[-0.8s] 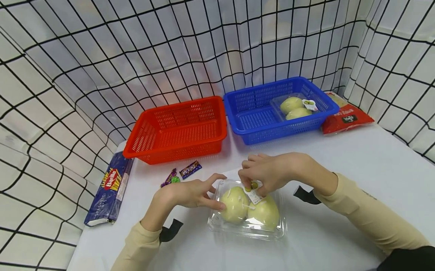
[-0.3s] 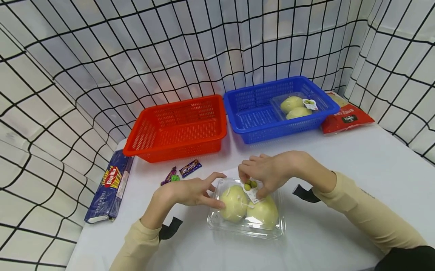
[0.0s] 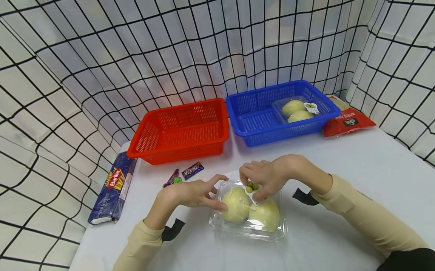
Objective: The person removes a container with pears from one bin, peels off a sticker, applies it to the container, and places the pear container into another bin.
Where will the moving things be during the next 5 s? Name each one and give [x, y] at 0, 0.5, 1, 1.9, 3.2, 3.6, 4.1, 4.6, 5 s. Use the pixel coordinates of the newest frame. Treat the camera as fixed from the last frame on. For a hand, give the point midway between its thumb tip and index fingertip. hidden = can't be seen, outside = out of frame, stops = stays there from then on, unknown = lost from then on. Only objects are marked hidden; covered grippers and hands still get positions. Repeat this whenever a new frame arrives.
clear plastic container of pears: [249, 212] [249, 212] [249, 212] [249, 212] [250, 185] [246, 193] [244, 196] [249, 182] [254, 153]
left hand: [219, 193] [219, 193] [217, 194] [218, 194] [213, 183] [210, 195] [210, 197] [206, 190] [214, 167]
right hand: [243, 192] [244, 189] [222, 200] [226, 203] [226, 180] [222, 188] [221, 195] [223, 181] [231, 150]

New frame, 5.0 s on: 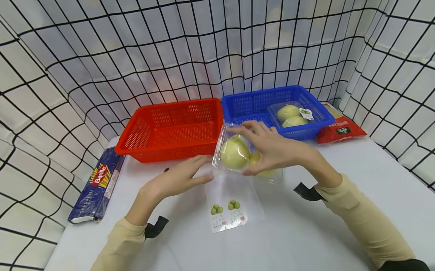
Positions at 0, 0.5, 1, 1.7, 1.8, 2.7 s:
clear plastic container of pears: [249, 156] [257, 121] [251, 108] [247, 121] stops
left hand: [207, 169] [223, 155] [222, 155] [220, 157] [220, 158] [219, 162]
right hand: [226, 152] [240, 107] [234, 93] [231, 105] [232, 106] [236, 111]

